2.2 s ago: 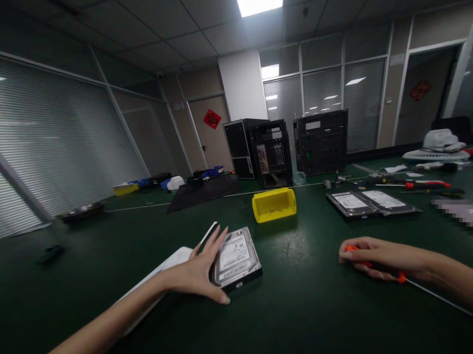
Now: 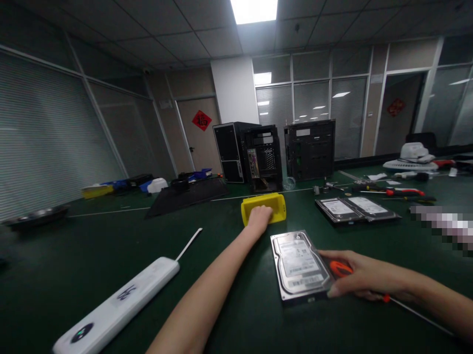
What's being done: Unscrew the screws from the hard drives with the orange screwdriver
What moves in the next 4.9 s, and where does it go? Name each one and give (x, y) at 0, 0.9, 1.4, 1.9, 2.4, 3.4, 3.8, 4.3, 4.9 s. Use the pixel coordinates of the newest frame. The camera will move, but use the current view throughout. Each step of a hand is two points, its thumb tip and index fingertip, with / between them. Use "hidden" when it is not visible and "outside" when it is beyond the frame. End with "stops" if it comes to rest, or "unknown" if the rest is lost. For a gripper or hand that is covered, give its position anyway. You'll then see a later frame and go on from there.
left hand: (270, 215)/(271, 217) (277, 210)/(277, 211) (276, 213)/(275, 212) (275, 213)/(274, 214) (275, 224)/(273, 224) (275, 295)/(282, 292) (270, 253)/(273, 250) (268, 236)/(270, 234) (269, 238)/(272, 236)

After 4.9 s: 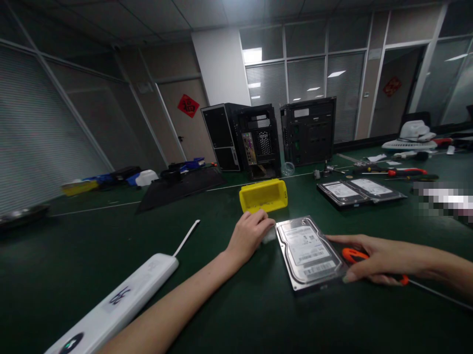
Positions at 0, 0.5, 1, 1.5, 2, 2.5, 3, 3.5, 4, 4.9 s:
orange-handled screwdriver: (396, 276) (396, 277) (396, 277) (289, 179) (274, 186) (270, 190) (270, 190) (269, 191) stops
right hand: (352, 277)/(332, 238) (353, 277)/(332, 238) (354, 273)/(333, 234) (281, 161)/(282, 151) (264, 172)/(267, 164) (259, 175)/(262, 168) (260, 175)/(264, 168) (260, 177)/(262, 169) (258, 178)/(259, 170) (257, 179)/(256, 170)

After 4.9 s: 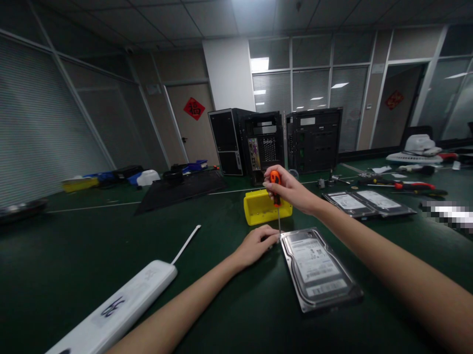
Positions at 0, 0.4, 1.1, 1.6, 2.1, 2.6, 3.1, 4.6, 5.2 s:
right hand: (267, 186)/(266, 177) (267, 185)/(266, 176) (263, 187)/(262, 178) (264, 185)/(263, 176) (264, 186)/(263, 177) (264, 187)/(266, 177) (273, 172)/(275, 176) (269, 176)/(270, 176) (268, 178)/(269, 177)

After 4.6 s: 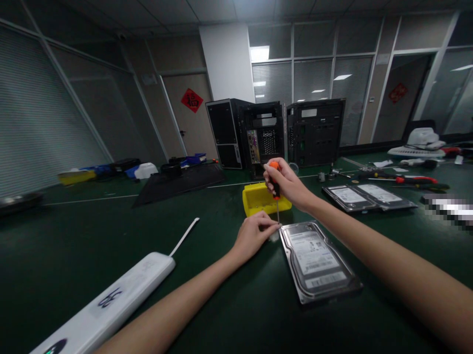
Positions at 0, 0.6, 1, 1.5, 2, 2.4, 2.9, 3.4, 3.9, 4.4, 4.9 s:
orange-handled screwdriver: (276, 193) (276, 193) (277, 194) (280, 188) (281, 183) (279, 188) (276, 193) stops
right hand: (268, 168)/(268, 168) (266, 169)/(268, 169) (263, 173)/(265, 171) (271, 161)/(274, 163) (277, 154)/(279, 156) (271, 162)/(274, 163) (265, 168)/(268, 167) (260, 174)/(263, 172) (264, 170)/(268, 168) stops

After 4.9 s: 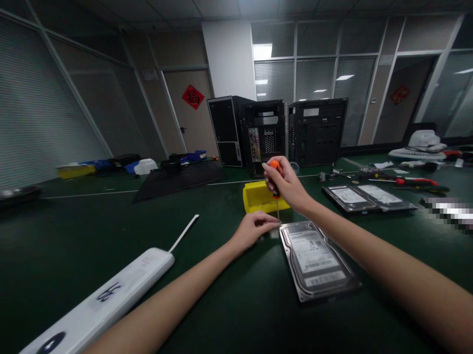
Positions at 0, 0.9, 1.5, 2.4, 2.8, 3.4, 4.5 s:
right hand: (266, 167)/(269, 166) (266, 167)/(270, 166) (266, 166)/(270, 166) (274, 157)/(266, 164) (265, 166)/(271, 164) (274, 159)/(273, 163) (270, 163)/(271, 167)

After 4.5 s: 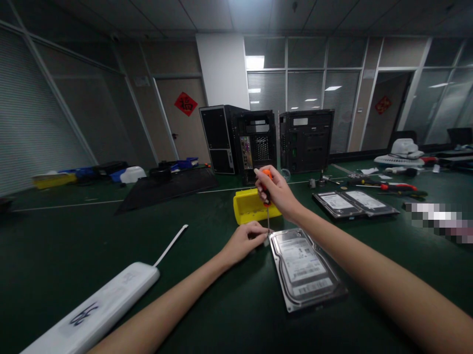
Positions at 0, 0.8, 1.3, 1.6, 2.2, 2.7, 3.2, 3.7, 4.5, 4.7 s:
left hand: (269, 234)/(276, 233) (272, 232)/(274, 237) (272, 232)/(274, 236) (271, 232)/(274, 237) (271, 231)/(271, 237) (272, 231)/(272, 239) (270, 229)/(273, 237) (269, 225)/(273, 234) (268, 229)/(272, 238) (271, 234)/(274, 233)

